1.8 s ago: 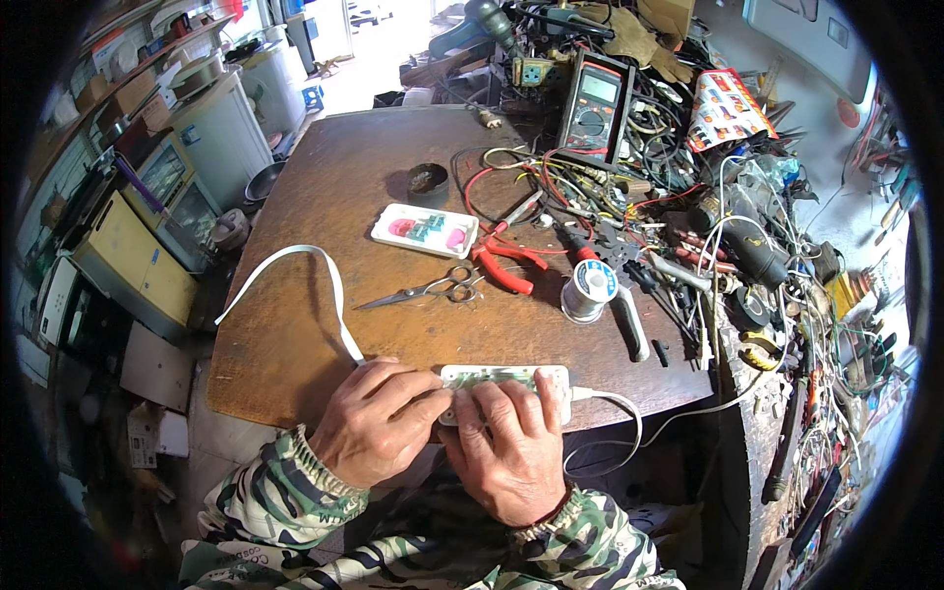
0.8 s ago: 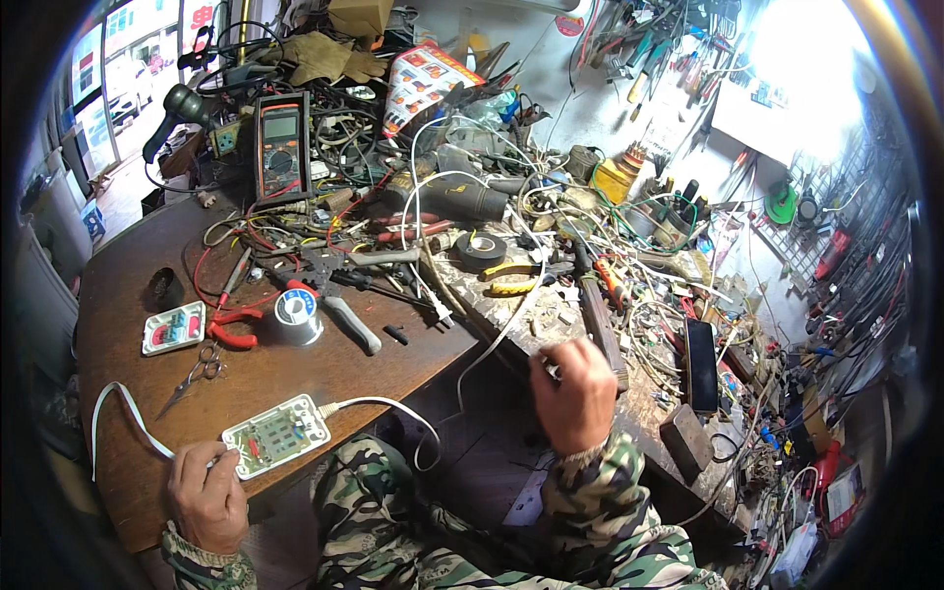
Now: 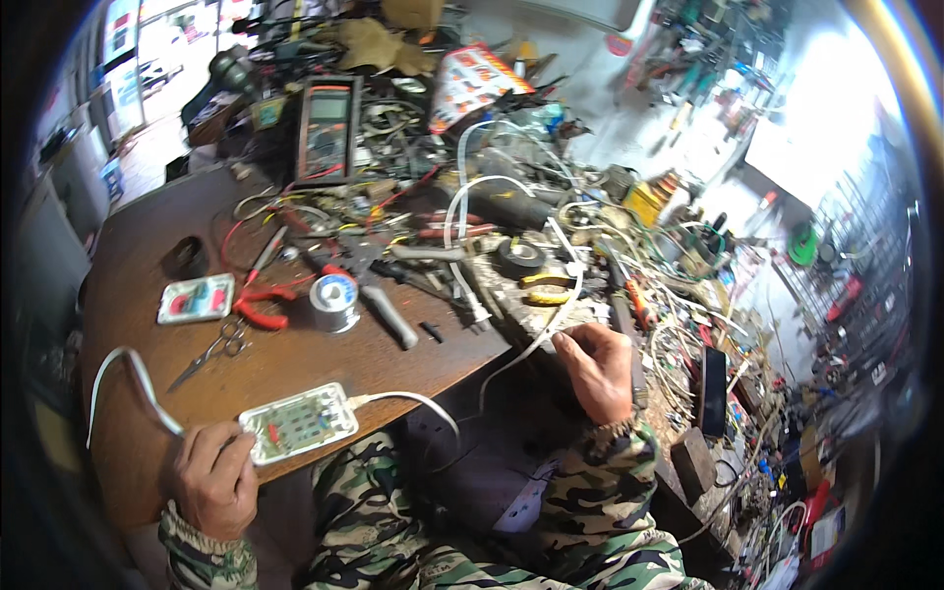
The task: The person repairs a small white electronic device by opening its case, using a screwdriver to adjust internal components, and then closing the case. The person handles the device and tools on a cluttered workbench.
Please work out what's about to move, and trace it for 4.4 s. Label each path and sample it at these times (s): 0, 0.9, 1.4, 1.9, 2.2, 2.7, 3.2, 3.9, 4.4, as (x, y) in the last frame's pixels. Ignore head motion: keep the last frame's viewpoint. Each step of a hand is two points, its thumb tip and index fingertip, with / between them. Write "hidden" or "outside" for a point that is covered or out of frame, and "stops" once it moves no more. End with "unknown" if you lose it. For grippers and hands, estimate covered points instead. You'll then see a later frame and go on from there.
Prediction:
left hand: (242, 460)/(248, 440) (251, 451)/(245, 431) (262, 459)/(257, 439) (266, 460)/(260, 439) (263, 455)/(263, 438) (259, 459)/(262, 439) (258, 452)/(248, 422) (262, 452)/(259, 423) (270, 452)/(261, 422)
right hand: (557, 338)/(560, 344) (285, 428)/(274, 424) (282, 421)/(269, 422) (281, 419)/(266, 415) (278, 422)/(266, 415) (287, 444)/(270, 429) (293, 442)/(281, 431) (298, 441)/(289, 431) (301, 440)/(287, 429)

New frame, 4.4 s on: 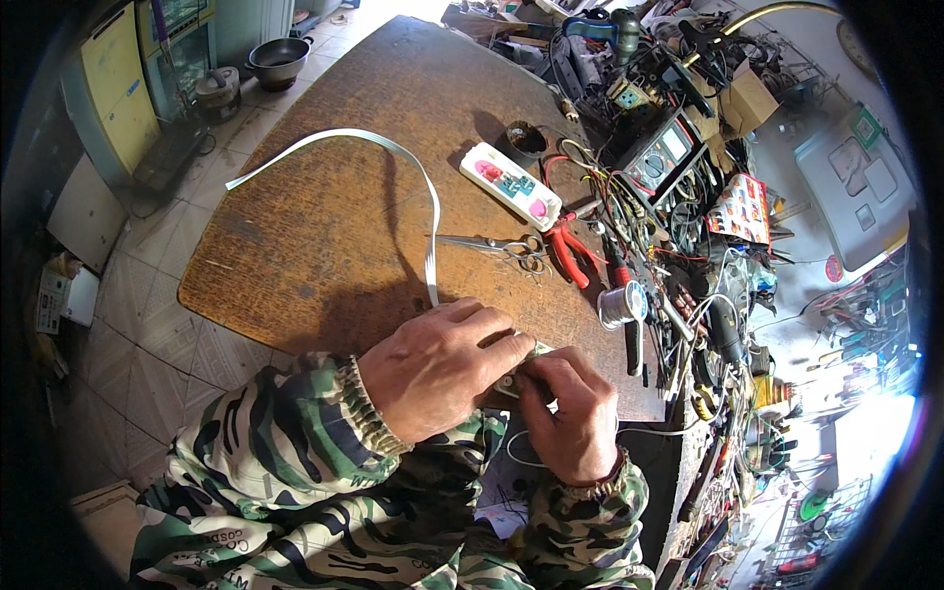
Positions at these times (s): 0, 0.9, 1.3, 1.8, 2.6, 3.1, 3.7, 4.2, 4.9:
white controller case with exposed circuit board and cords: (528, 369) (551, 365) (536, 375) (521, 370) (513, 369) (508, 367) (516, 368) stops
left hand: (491, 375)/(514, 346) (483, 371)/(505, 347) (473, 370)/(495, 341) (458, 364)/(480, 334) (454, 362)/(467, 329) (444, 358)/(464, 326) (457, 359)/(481, 329) (462, 356)/(485, 331) (472, 350)/(489, 330)
right hand: (525, 383)/(527, 368) (511, 392)/(514, 365) (517, 428)/(530, 414) (487, 428)/(506, 409) (483, 434)/(502, 415) stops

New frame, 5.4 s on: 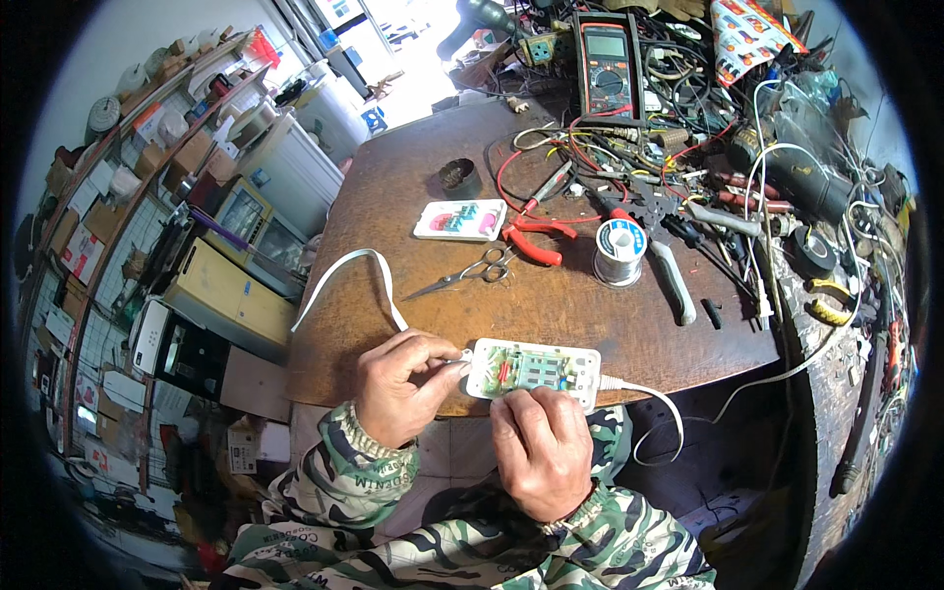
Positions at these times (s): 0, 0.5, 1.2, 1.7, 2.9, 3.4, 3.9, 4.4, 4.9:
left hand: (460, 367)/(453, 353) (460, 355)/(456, 342) (464, 357)/(461, 344) (465, 359)/(470, 338) (474, 359)/(480, 344) (461, 353)/(465, 333) (466, 356)/(471, 337) (486, 361)/(487, 344) (480, 367)/(481, 347)
right hand: (501, 434)/(499, 402) (483, 419)/(485, 388) (479, 421)/(477, 388) (480, 419)/(480, 389) (682, 488)/(716, 476) unknown

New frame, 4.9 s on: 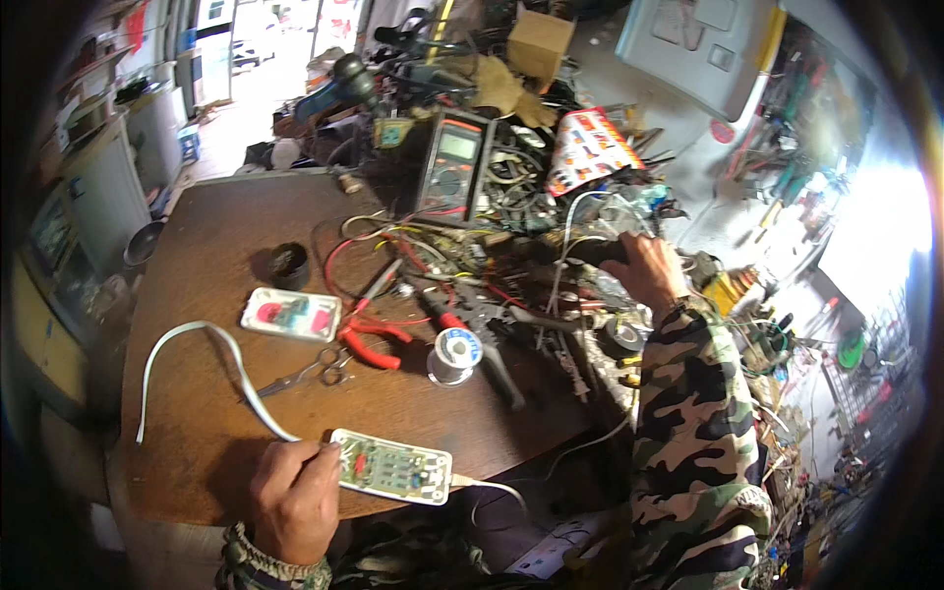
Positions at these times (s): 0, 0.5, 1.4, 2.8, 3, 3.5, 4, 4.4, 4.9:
red-handled screwdriver: (443, 313) (443, 313) (530, 265) (357, 384) (359, 385) (313, 390) hidden hidden hidden
left hand: (335, 468)/(335, 450) (321, 471)/(322, 452) (338, 461)/(336, 445) (337, 463)/(338, 444) (336, 462)/(338, 445) (336, 460)/(333, 446) (333, 461)/(331, 448) (297, 458)/(294, 451) (305, 450)/(303, 439)
right hand: (606, 267)/(629, 255) (453, 305)/(467, 292) (522, 267)/(528, 233) (351, 390)/(331, 324) (353, 393)/(331, 328) (317, 391)/(323, 356) (318, 397)/(324, 359) (254, 390)/(256, 366) (210, 353)/(212, 312)

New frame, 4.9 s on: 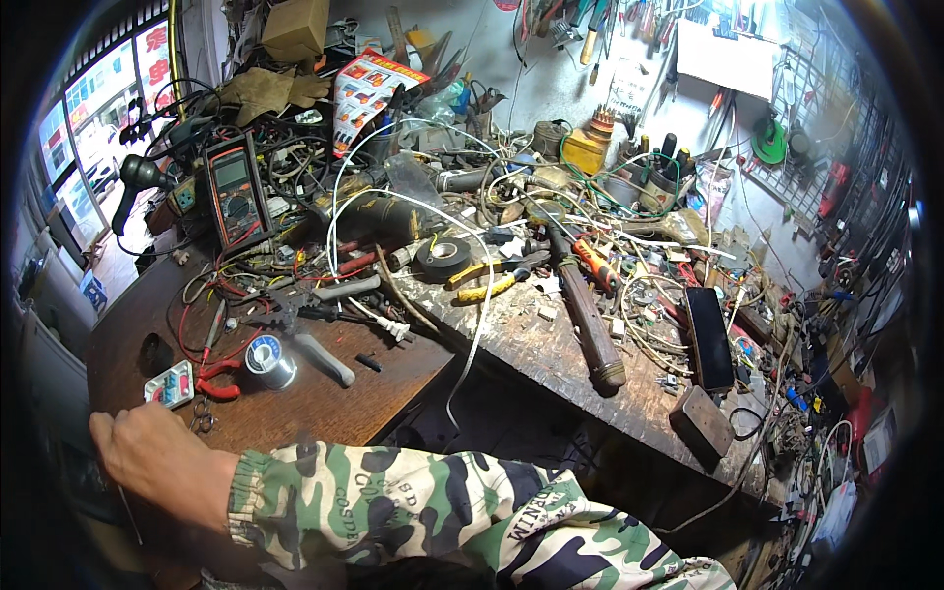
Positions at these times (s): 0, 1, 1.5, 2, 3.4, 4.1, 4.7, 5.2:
right hand: (129, 450)/(114, 420) (162, 431)/(133, 396) (151, 432)/(137, 412) (147, 436)/(143, 421) (161, 439)/(138, 417) (140, 430)/(142, 419) (142, 433)/(141, 420) (151, 433)/(149, 417)

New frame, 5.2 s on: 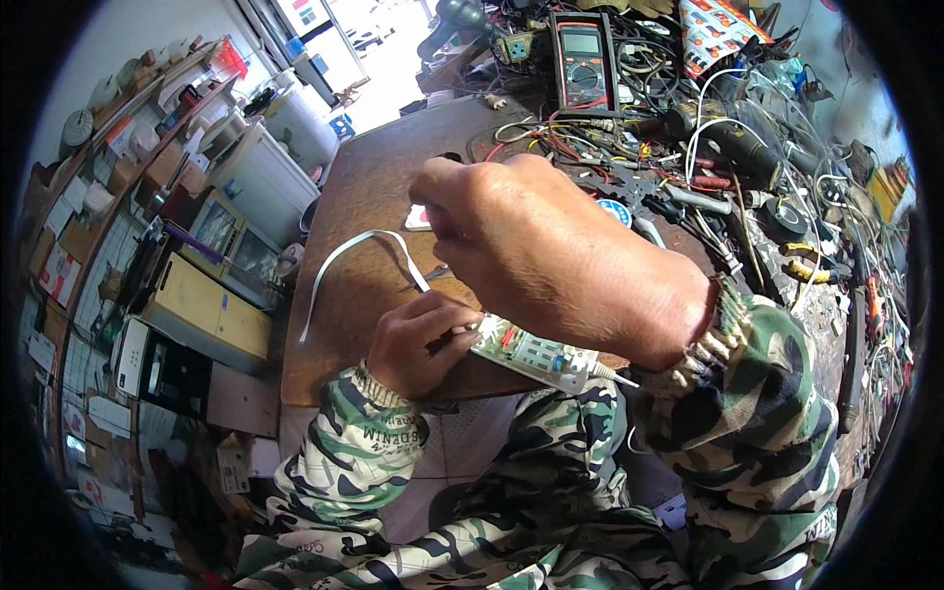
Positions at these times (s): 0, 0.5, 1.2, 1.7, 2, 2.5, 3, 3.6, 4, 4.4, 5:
red-handled screwdriver: hidden (475, 241) (527, 246) (535, 244) (516, 249) (459, 253) (459, 256) (476, 263) (479, 242) (494, 240) (485, 241)
left hand: (468, 332)/(475, 319) (482, 371)/(485, 353) (517, 389)/(506, 347) (521, 393)/(503, 347) (518, 395)/(500, 349) (506, 378)/(494, 338) stops
right hand: (452, 233)/(457, 216) (485, 258)/(455, 206) (545, 270)/(519, 186) (554, 273)/(526, 179) (530, 270)/(508, 191) (461, 285)/(443, 237) (454, 261)/(455, 222) (467, 263)/(483, 216) (476, 270)/(493, 210) (496, 262)/(487, 195) (461, 263)/(511, 227)

